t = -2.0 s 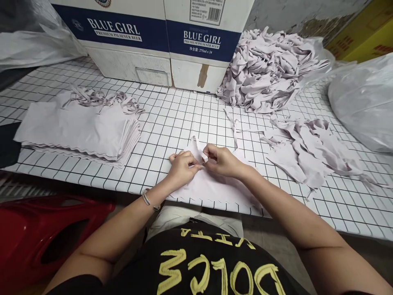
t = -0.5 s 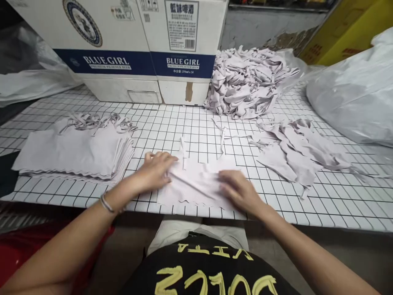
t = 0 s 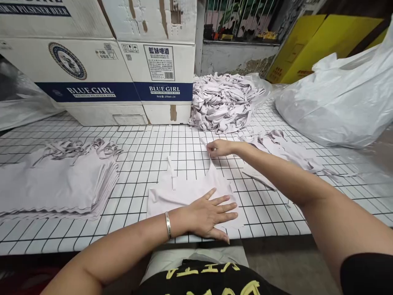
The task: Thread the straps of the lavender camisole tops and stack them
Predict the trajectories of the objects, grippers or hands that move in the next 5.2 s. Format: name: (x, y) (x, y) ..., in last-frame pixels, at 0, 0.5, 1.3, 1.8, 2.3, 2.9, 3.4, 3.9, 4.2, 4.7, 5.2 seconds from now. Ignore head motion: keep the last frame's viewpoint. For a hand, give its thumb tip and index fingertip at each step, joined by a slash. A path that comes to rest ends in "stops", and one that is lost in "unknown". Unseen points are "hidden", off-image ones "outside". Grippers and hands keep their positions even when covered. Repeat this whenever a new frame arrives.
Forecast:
lavender camisole top: (189, 197) (191, 197) (203, 213) (203, 207) (201, 206) (199, 208) stops
left hand: (230, 242)/(241, 216) (238, 218)/(245, 209) (227, 171)/(236, 170) (220, 163)/(224, 163) (209, 195)/(202, 192) (207, 193)/(204, 193) (207, 190)/(206, 192) (206, 190)/(205, 192) (206, 191)/(206, 193) (210, 190)/(208, 193) (210, 190)/(209, 193)
right hand: (211, 157)/(212, 157) (230, 145)/(233, 137) (237, 187)/(226, 194) (233, 208)/(229, 210) (230, 183)/(230, 181) (213, 180)/(214, 176) (208, 187)/(214, 179) (208, 187)/(214, 179) (208, 189)/(214, 181) (210, 186)/(210, 184) (210, 190)/(209, 184)

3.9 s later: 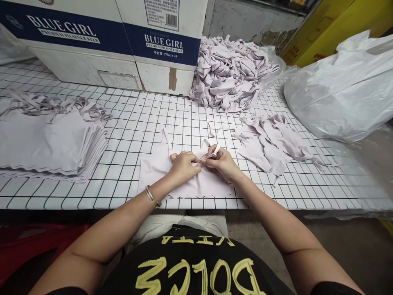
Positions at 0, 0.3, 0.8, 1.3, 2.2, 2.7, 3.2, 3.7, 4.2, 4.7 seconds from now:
lavender camisole top: (190, 182) (190, 182) (191, 182) (192, 182) (187, 175) (106, 109) outside (11, 144) (31, 138) (9, 140)
left hand: (201, 165)/(199, 167) (200, 166)/(200, 167) (204, 166)/(203, 168) (204, 165)/(203, 169) (148, 179)/(141, 182) (31, 84)/(38, 68) outside outside outside (68, 76)/(67, 59)
right hand: (204, 161)/(211, 155) (204, 163)/(210, 157) (205, 161)/(206, 159) (204, 164)/(204, 159) (223, 177)/(233, 180) (191, 91)/(192, 86) (47, 117)/(40, 113) (53, 140)/(57, 132) (46, 91)/(52, 94) (150, 131)/(146, 117)

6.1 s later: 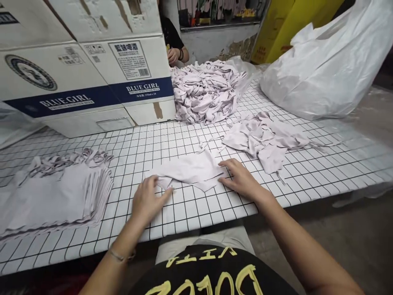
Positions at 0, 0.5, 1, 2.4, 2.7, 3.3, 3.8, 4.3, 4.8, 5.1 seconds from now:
lavender camisole top: (189, 170) (182, 139) (175, 102) (188, 147) (191, 189) (191, 196) (189, 192) (155, 107) (192, 95) (222, 114)
left hand: (165, 185)/(158, 177) (139, 139)/(140, 136) (123, 117)/(125, 113) (148, 166)/(154, 165) (160, 220)/(164, 212) (156, 223)/(161, 216) (130, 214)/(125, 202) (119, 123)/(124, 120) (143, 70)/(150, 73) (229, 124)/(217, 104)
right hand: (223, 176)/(220, 168) (225, 123)/(227, 122) (222, 103)/(226, 99) (234, 149)/(230, 145) (235, 199)/(227, 196) (223, 215)/(219, 200) (140, 215)/(145, 206) (194, 51)/(196, 58) (225, 70)/(224, 65) (215, 84)/(219, 79)

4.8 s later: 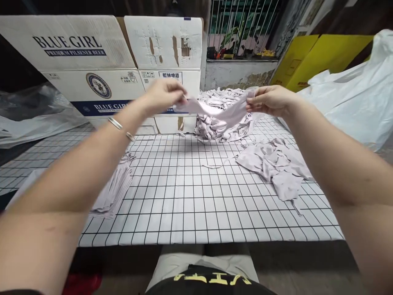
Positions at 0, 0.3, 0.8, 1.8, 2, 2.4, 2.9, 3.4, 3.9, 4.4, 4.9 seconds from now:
lavender camisole top: (218, 117) (243, 137) (264, 110) (204, 97) (210, 109) (205, 208) (199, 213) stops
left hand: (186, 96)/(189, 98) (248, 146)/(238, 127) (234, 137)/(247, 145) (177, 89)/(172, 82) (176, 111)/(175, 107) (169, 234)/(177, 243) (187, 176)/(182, 178) (186, 172)/(182, 172) (178, 146)/(176, 142) (188, 153)/(197, 130) (185, 161)/(190, 149)
right hand: (249, 101)/(248, 98) (240, 112)/(244, 109) (284, 64)/(291, 63) (240, 87)/(243, 83) (245, 115)/(248, 109) (256, 219)/(251, 223) (203, 239)/(196, 210) (198, 179)/(200, 184) (183, 190)/(187, 185) (195, 158)/(191, 164) (189, 168)/(188, 167)

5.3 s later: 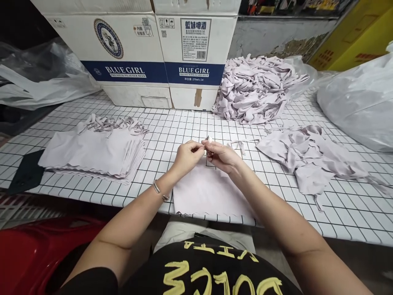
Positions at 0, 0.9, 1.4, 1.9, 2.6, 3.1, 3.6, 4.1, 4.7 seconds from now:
lavender camisole top: (212, 190) (210, 194) (210, 194) (210, 195) (219, 191) (222, 191) (214, 183) (224, 198) (226, 195)
left hand: (205, 147)/(205, 152) (196, 178)/(194, 179) (196, 178)/(193, 180) (197, 179)/(195, 181) (196, 196)/(194, 173) (205, 215)/(211, 203) (258, 233)/(268, 209) (254, 159)/(275, 172) (254, 156)/(258, 168)
right hand: (204, 144)/(205, 145) (193, 171)/(198, 173) (194, 173)/(201, 176) (196, 176)/(203, 177) (204, 142)/(205, 140) (259, 175)/(257, 176) (238, 120)/(240, 122) (272, 186)/(264, 172) (254, 187)/(250, 188)

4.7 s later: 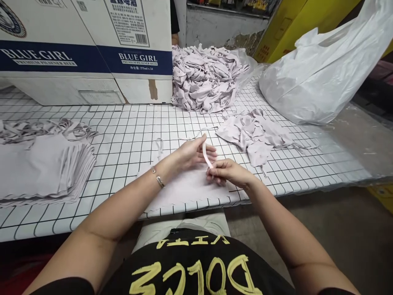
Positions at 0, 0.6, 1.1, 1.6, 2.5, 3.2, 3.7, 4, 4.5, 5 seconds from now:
left hand: (207, 142)/(212, 152) (198, 164)/(200, 164) (196, 172)/(192, 170) stops
right hand: (210, 170)/(208, 172) (209, 149)/(208, 149) (205, 153)/(208, 151) (199, 162)/(202, 154) (198, 167)/(199, 162) (195, 168)/(198, 160) (199, 167)/(199, 161) stops

